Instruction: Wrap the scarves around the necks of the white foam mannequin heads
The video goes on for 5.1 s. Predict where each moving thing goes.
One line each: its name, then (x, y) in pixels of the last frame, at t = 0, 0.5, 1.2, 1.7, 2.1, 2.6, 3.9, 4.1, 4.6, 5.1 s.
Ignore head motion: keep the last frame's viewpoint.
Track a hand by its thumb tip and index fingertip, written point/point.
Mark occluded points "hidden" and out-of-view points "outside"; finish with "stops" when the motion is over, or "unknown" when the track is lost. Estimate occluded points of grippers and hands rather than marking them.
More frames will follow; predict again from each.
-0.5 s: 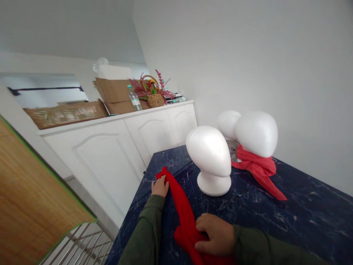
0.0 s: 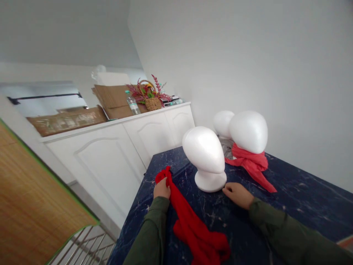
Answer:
red scarf: (189, 221) (196, 223) (196, 223) (196, 223) (196, 223) (196, 223) (176, 213) (178, 209) stops
white foam mannequin head: (205, 157) (201, 158) (195, 159) (197, 159) (188, 159) (141, 162) (143, 166) stops
left hand: (169, 186)/(167, 178) (205, 193)/(196, 180) unknown
right hand: (221, 191)/(224, 199) (224, 182)/(221, 174) (216, 188)/(213, 185) (214, 190)/(212, 186) (215, 193)/(212, 188) (214, 194)/(211, 190) (184, 239)/(177, 229) (200, 202)/(195, 199) (266, 157)/(270, 157) unknown

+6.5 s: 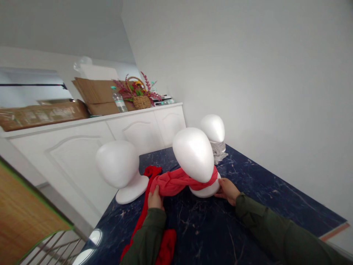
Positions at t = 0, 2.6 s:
coral pink scarf: (175, 182) (147, 248)
white foam mannequin head: (195, 159) (200, 164)
left hand: (158, 185)/(157, 181) (160, 185)/(163, 186)
right hand: (217, 179)/(214, 181) outside

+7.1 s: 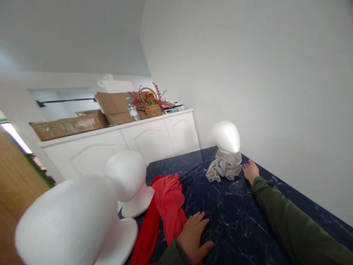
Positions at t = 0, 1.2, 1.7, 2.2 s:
white foam mannequin head: (226, 139) (221, 139) (216, 139) hidden
right hand: (248, 158)/(245, 155) (233, 157)/(232, 158) (230, 157)/(235, 156) unknown

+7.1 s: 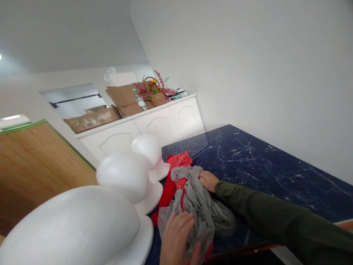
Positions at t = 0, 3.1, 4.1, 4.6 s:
gray scarf: (197, 205) (208, 209) (199, 200) (186, 195)
white foam mannequin head: (74, 230) (205, 140) (222, 145) (199, 148)
left hand: (196, 235)/(195, 216) (208, 172)/(196, 159) (176, 163)/(177, 165) (170, 147)/(173, 145)
right hand: (200, 178)/(197, 181) (229, 155)/(219, 150) (241, 153)/(236, 153) (238, 180)/(237, 173)

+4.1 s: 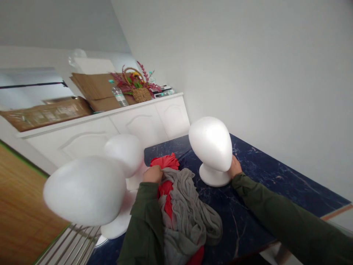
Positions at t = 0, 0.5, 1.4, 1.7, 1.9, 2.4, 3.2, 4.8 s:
gray scarf: (186, 210) (172, 213) (171, 207) (164, 213) (166, 207) (183, 205) (179, 217) (192, 191)
white foam mannequin head: (211, 149) (189, 157) stops
left hand: (161, 169)/(161, 170) (152, 153)/(156, 150) (148, 169)/(159, 166) (143, 165)/(153, 154) (149, 167)/(155, 156) (155, 167)/(161, 166) (142, 151)/(140, 152) (158, 159)/(158, 170)
right hand: (229, 157)/(223, 156) (229, 189)/(227, 181) (195, 165)/(193, 167) unknown

